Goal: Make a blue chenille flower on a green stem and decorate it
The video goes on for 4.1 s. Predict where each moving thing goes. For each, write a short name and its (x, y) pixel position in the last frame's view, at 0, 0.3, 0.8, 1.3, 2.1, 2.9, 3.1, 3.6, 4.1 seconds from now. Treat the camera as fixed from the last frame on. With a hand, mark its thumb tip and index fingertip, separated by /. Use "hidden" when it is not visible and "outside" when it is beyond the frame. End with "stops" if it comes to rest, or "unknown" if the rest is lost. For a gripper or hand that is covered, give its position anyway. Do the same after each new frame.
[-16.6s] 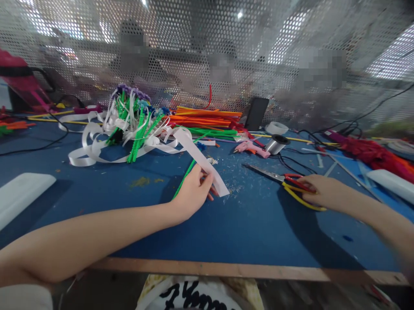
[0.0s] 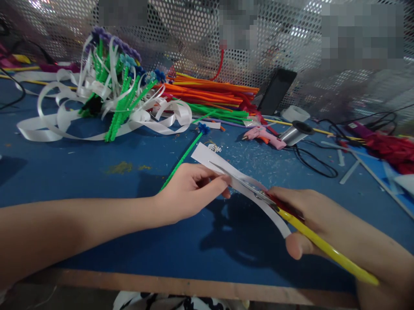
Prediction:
white ribbon piece: (233, 177) (233, 175) (234, 179) (230, 174) (233, 178) (234, 179) (235, 181) (240, 188) (241, 185)
left hand: (230, 179)/(227, 195) (231, 179)/(228, 196) (229, 177)/(225, 193) (231, 177)/(226, 195) (229, 179)/(223, 198) (225, 177)/(224, 197) (226, 178)/(225, 197) (234, 186)/(230, 204) (230, 181)/(228, 199)
right hand: (297, 258)/(270, 215) (298, 256)/(277, 218) (296, 256)/(274, 215) (305, 256)/(280, 220) (301, 255)/(280, 222) (320, 270)/(273, 224) (315, 267)/(277, 224) (276, 246)/(274, 224) (278, 253)/(274, 224)

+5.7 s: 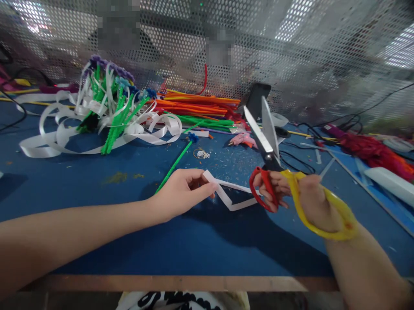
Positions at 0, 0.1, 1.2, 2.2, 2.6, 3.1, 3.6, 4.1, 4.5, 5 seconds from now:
scissors with red and yellow handles: (272, 162) (285, 153) (308, 152) (315, 151) (319, 148) (324, 149) (340, 146) (332, 146) stops
white ribbon piece: (226, 199) (225, 197) (231, 107) (200, 120) stops
narrow white ribbon strip: (234, 186) (235, 186) (227, 185) (227, 185) (237, 189) (238, 189) (236, 192) (231, 178) (235, 191) (239, 188)
left hand: (218, 185)/(213, 194) (220, 186)/(213, 192) (227, 96)/(229, 103) (214, 170)/(208, 166) (213, 183)/(209, 188) (205, 182)/(208, 181) (200, 168)/(205, 167) (199, 189)/(198, 184) (196, 183)/(191, 189) (197, 186)/(202, 191)
right hand: (304, 174)/(255, 187) (323, 154)/(261, 176) (296, 155)/(271, 165) (302, 151)/(277, 167) (306, 150)/(279, 165) (311, 151)/(282, 165) (331, 148)/(291, 162) (323, 147)/(286, 160) (317, 149)/(282, 161) (328, 147)/(283, 160)

